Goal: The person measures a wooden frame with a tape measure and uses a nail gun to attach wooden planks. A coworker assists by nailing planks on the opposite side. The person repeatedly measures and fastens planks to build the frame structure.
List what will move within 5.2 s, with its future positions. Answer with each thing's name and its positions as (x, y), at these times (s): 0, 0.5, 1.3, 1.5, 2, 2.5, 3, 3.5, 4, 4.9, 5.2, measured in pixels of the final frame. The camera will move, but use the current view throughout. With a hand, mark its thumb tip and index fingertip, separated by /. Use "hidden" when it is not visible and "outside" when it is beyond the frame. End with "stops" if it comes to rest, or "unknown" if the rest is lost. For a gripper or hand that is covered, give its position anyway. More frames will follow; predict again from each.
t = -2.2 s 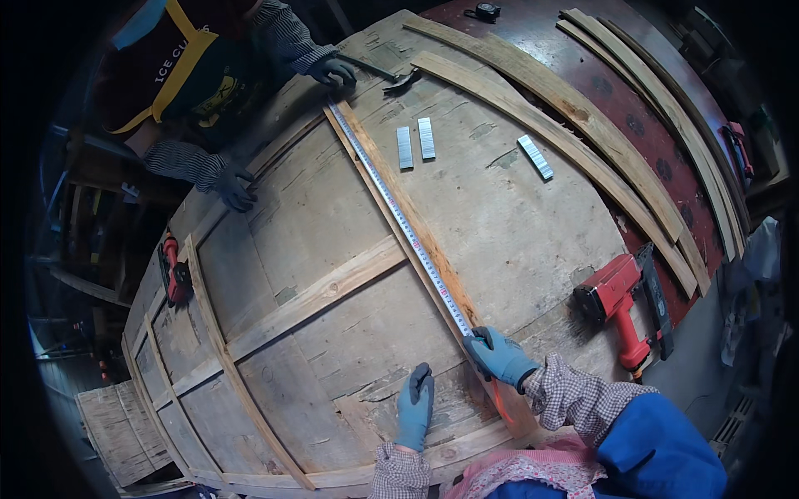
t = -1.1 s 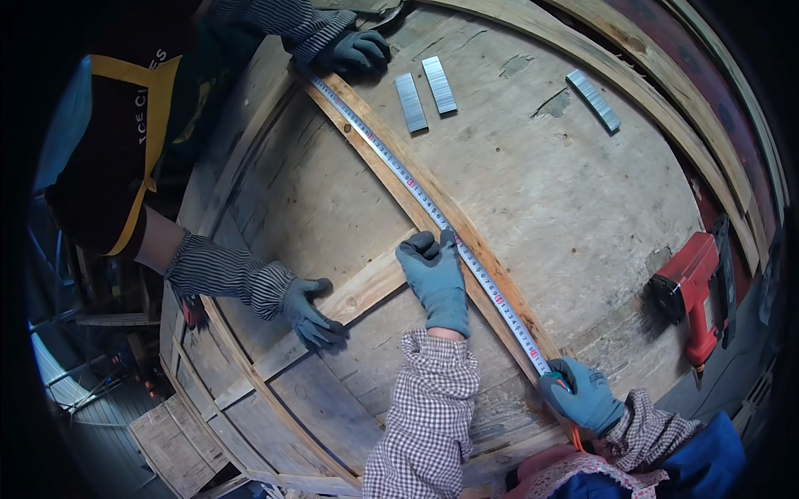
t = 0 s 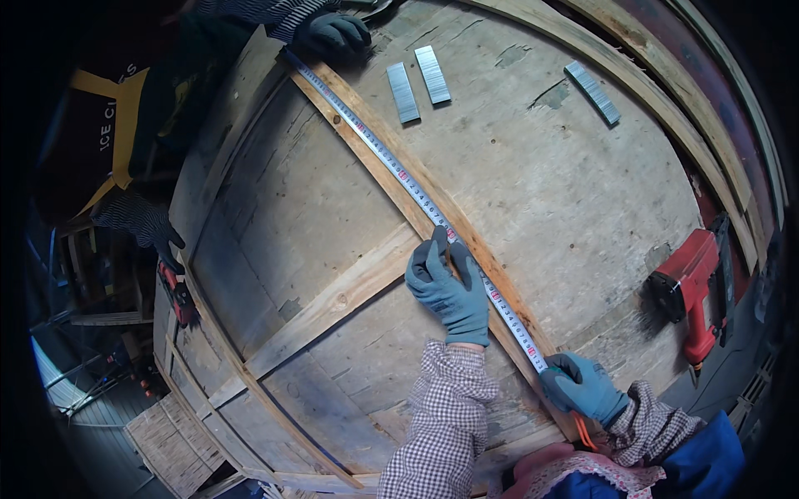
left hand: (456, 252)/(434, 232) (460, 257)/(449, 238) (411, 274)/(362, 244) (410, 275)/(362, 245) (422, 309)/(372, 291) (459, 372)/(438, 346) (459, 371)/(438, 346) (505, 289)/(488, 252) (502, 278)/(482, 240) (494, 285)/(476, 243) (491, 299)/(475, 254)
right hand: (549, 379)/(546, 374) (547, 382)/(547, 371) (548, 374)/(549, 375) (548, 372)/(549, 374) (546, 371)/(550, 376) (548, 372)/(548, 374) (549, 371)/(547, 382) (556, 369)/(547, 372) (555, 367)/(546, 375) (543, 387)/(548, 394) (537, 397)/(547, 389)

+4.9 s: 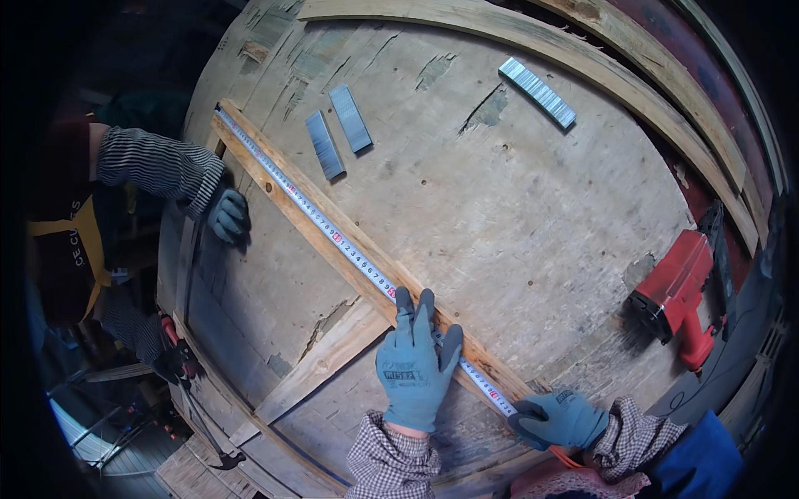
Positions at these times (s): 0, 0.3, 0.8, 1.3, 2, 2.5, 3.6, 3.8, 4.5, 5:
teal tape measure with orange strap: (377, 277) (376, 283) (355, 271) (359, 259) (367, 265) stops
strip of metal staples: (538, 92) (538, 92) (538, 92) (506, 166) (469, 319) (459, 308) stops
left hand: (451, 332)/(423, 294) (450, 345)/(425, 305) (450, 344)/(425, 305) (453, 339)/(425, 302) (456, 342)/(429, 306) stops
right hand: (516, 422)/(526, 425) (511, 432)/(525, 420) (528, 391)/(538, 358) (526, 195)/(533, 164) (483, 339)/(493, 327) (482, 335)/(492, 324) (477, 332)/(489, 324) stops

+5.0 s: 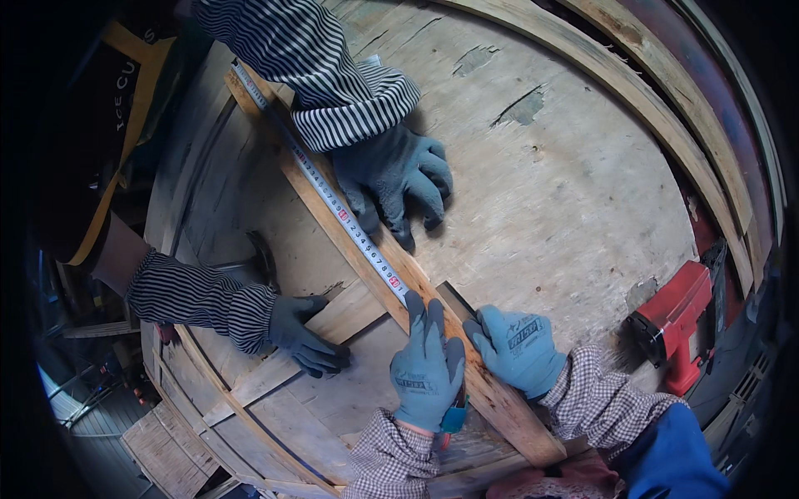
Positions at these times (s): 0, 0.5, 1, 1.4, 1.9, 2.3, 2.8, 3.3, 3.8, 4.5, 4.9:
teal tape measure with orange strap: (368, 249) (367, 248) (368, 248) (373, 249) (372, 249) (368, 249) (377, 255) (374, 217) (454, 238) (432, 300) (375, 260)
strip of metal staples: (458, 306) (452, 295) (463, 309) (455, 294) (457, 301) (476, 289) (515, 241) stops
left hand: (454, 341)/(432, 302) (448, 342)/(428, 305) (451, 342)/(431, 305) (455, 342)/(434, 304) (454, 341)/(432, 304) (452, 340)/(430, 305) (440, 354)/(409, 333) (487, 371)/(462, 352) (535, 443)/(526, 428) (334, 373)/(297, 360) (336, 375)/(302, 357)
right hand: (473, 330)/(487, 324) (466, 324)/(481, 320) (474, 330)/(485, 324) (471, 324)/(484, 317) (467, 323)/(484, 320) (492, 320)/(504, 300) (460, 384)/(466, 338) (464, 327)/(471, 315) (531, 373)/(526, 368) (511, 441)/(510, 437) (483, 398)/(484, 388)

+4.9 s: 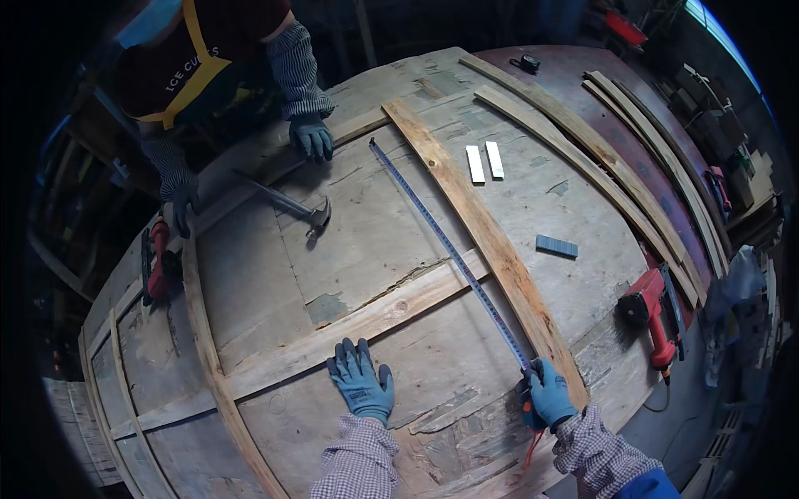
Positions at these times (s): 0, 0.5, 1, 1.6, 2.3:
teal tape measure with orange strap: (459, 262) (446, 254) (450, 259) (443, 259) (443, 258)
right hand: (530, 375)/(529, 370) (513, 355)/(515, 349) (512, 355)/(514, 350) (499, 358)/(510, 354) (499, 355)/(508, 353)

